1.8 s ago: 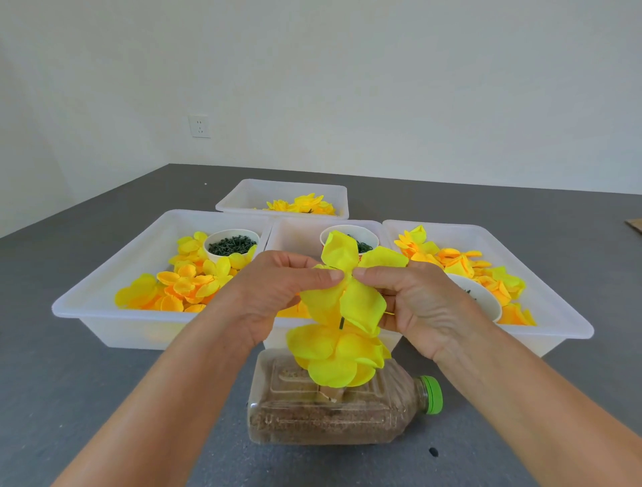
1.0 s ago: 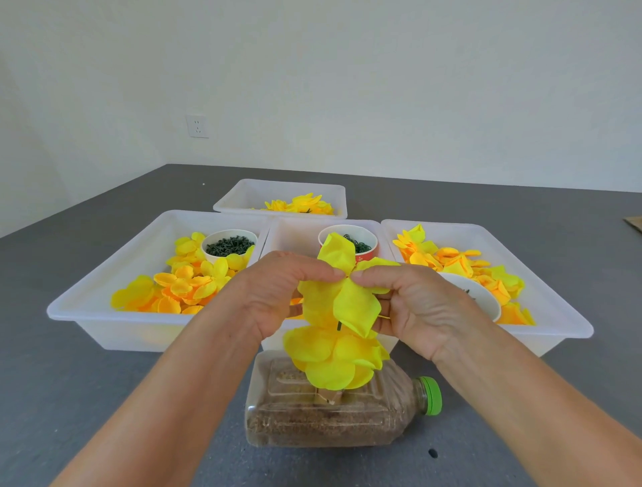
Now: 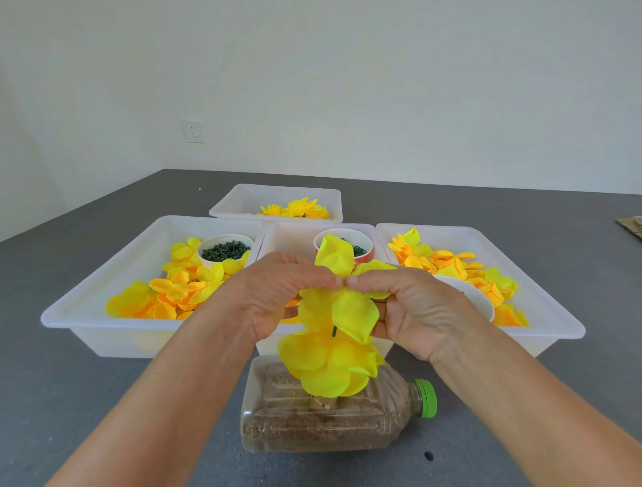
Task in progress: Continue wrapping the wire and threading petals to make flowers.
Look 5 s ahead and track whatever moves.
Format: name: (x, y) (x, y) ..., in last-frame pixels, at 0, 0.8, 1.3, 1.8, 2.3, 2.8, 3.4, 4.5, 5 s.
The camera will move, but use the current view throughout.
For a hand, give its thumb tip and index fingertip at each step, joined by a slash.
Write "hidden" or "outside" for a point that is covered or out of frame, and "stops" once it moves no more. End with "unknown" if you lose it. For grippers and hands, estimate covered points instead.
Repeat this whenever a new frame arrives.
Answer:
yellow petal layer: (342, 287) (342, 288) (343, 286) (340, 297) (337, 309) (334, 317) (334, 324) (332, 342) (331, 354)
left hand: (342, 282)/(340, 283) (341, 275)/(339, 275) (340, 274)/(340, 275) (339, 285)/(339, 290) (336, 290)/(330, 296) (341, 293)/(320, 301) (340, 302)/(316, 308) (333, 329)/(339, 320) (348, 349)/(346, 334)
right hand: (338, 286)/(335, 276) (340, 287)/(337, 276) (339, 282)/(338, 272) (336, 296)/(336, 288) (334, 318)/(335, 298) (331, 325)/(337, 312) (334, 328)/(332, 317) (330, 337)/(333, 334) (323, 343)/(333, 334)

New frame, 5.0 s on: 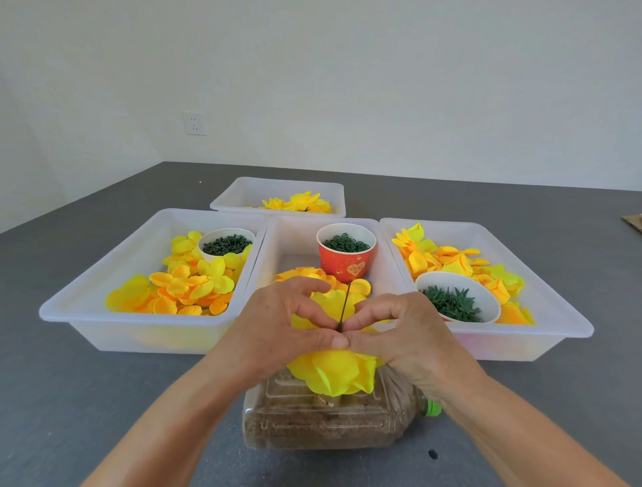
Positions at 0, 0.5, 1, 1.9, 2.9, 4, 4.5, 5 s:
yellow fabric rose: (334, 365) (334, 364) (335, 364) (343, 359) (347, 360) (344, 360) (340, 361) (338, 362)
green plastic calyx: hidden hidden hidden hidden (449, 288) (379, 249) (346, 281) (348, 286)
left hand: (354, 347)/(352, 332) (358, 345)/(348, 337) (347, 340)/(341, 335) (350, 343)/(342, 333) (353, 343)/(346, 335) (349, 332)/(343, 334) stops
right hand: (327, 340)/(338, 331) (331, 339)/(338, 335) (338, 336)/(342, 333) (449, 309)/(450, 310) (461, 288)/(458, 290) (382, 250)/(381, 242) (354, 276)/(344, 266) (359, 280)/(344, 268)

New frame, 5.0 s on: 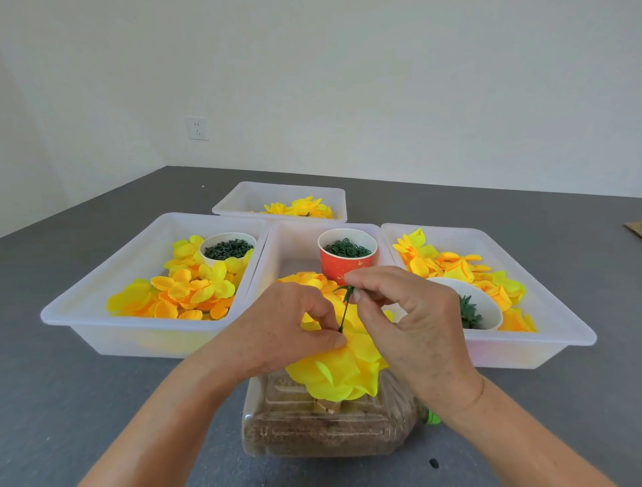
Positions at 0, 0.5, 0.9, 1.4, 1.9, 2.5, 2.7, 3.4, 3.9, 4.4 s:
green plastic calyx: (349, 292) (350, 292) (348, 291) (344, 287) (347, 291) (346, 299) (346, 309) (340, 327) (344, 335) (341, 334)
left hand: (347, 337)/(341, 338) (348, 337)/(340, 340) (348, 335)/(342, 338) (349, 336)/(343, 337) (348, 335)/(342, 336) (348, 335)/(342, 336) (348, 336)/(340, 335) (342, 352)/(334, 329) (343, 331)/(344, 322) (340, 333)/(342, 329)
right hand: (360, 287)/(345, 274) (340, 305)/(341, 278) (338, 309)/(339, 278) (341, 293)/(346, 278) (348, 294)/(342, 283) (350, 299)/(341, 288) (348, 306)/(339, 296) (343, 327)/(337, 315) (341, 332)/(332, 324) (336, 337)/(335, 327)

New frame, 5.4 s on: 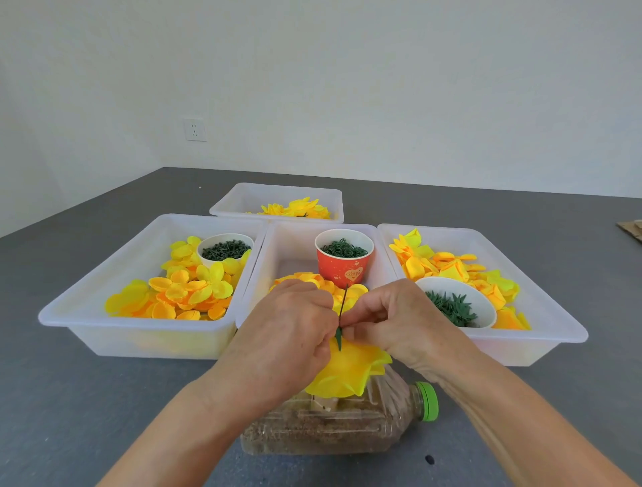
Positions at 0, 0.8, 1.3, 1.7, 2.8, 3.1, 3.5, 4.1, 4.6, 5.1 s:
yellow fabric rose: (344, 369) (337, 366) (336, 369) (334, 369) (331, 369) (330, 369) (329, 371) (339, 373) (337, 372) (334, 371)
left hand: (313, 343)/(313, 353) (335, 321)/(342, 324) (334, 339)/(337, 341) (334, 338)/(334, 339) (332, 337)/(333, 338) (333, 338)/(333, 339) (333, 340)/(333, 337) (359, 333)/(346, 330) (350, 341)/(340, 336) (343, 338)/(337, 338)
right hand: (339, 335)/(329, 325) (332, 336)/(334, 332) (327, 342)/(333, 341) (329, 341)/(333, 342) (325, 337)/(339, 345) (327, 340)/(339, 342) (327, 338)/(334, 345) (325, 337)/(331, 336) (326, 337)/(336, 340) (330, 336)/(331, 342)

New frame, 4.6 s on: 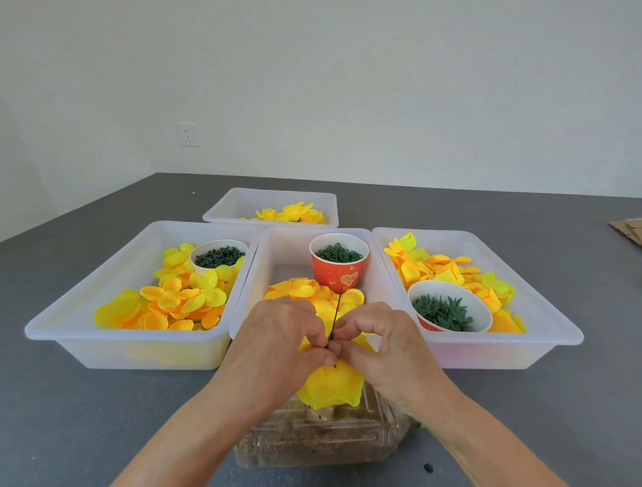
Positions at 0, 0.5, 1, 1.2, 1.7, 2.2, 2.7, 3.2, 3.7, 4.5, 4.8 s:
yellow fabric rose: (332, 382) (329, 381) (328, 382) (329, 383) (330, 380) (327, 380) (319, 376) (322, 356) (322, 354) (331, 327) (334, 302)
green plastic calyx: (331, 346) (331, 349) (328, 349) (329, 350) (330, 351) (326, 349) (325, 352) (332, 334) (331, 331) (338, 304) (344, 279)
left hand: (345, 350)/(334, 344) (338, 347)/(332, 346) (326, 346)/(327, 344) (326, 348)/(327, 349) (326, 348)/(324, 350) (326, 351)/(323, 345) (255, 373)/(266, 347) (342, 395)/(329, 359) (335, 373)/(329, 368) (333, 391)/(332, 374) (332, 389)/(325, 372)
right hand: (320, 346)/(330, 349) (324, 345)/(325, 351) (321, 348)/(327, 349) (322, 349)/(328, 350) (323, 348)/(331, 352) (324, 350)/(326, 345) (322, 344)/(327, 351) (327, 322)/(331, 328) (327, 321)/(330, 327) (334, 291)/(336, 297) (341, 268)/(344, 274)

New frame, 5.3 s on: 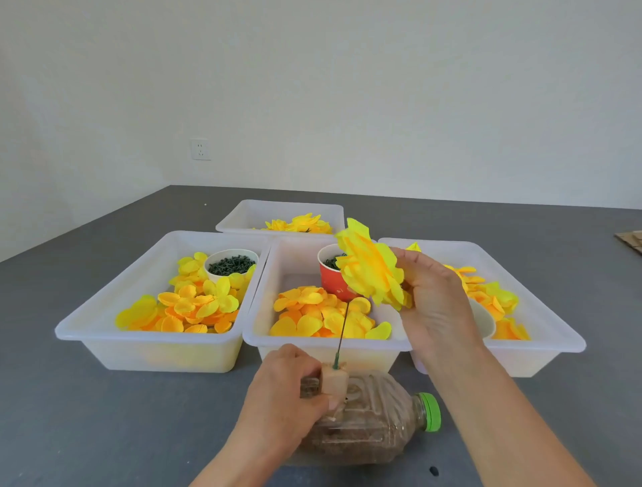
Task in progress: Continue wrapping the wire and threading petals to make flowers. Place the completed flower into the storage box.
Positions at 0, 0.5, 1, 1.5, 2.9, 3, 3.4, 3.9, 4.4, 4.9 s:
yellow fabric rose: (371, 265) (388, 242) (360, 249) (336, 241) (341, 240) (339, 244) (338, 246) (346, 236) (337, 243) (345, 239)
left hand: (337, 391)/(329, 377) (325, 263)/(313, 252) (343, 242)/(342, 235) (325, 234)/(325, 231) (315, 229)/(313, 241) (317, 235)/(319, 244) (312, 239)/(319, 242) (316, 232)/(313, 236) (308, 248)/(311, 251) (312, 239)/(318, 249)
right hand: (380, 257)/(380, 255) (388, 248)/(384, 236) (359, 247)/(343, 243) (339, 260)/(336, 261) (335, 253)/(339, 249) (335, 254)/(339, 251) (331, 258)/(335, 255) (336, 248)/(341, 246) (333, 259)/(336, 245) (335, 252)/(340, 247)

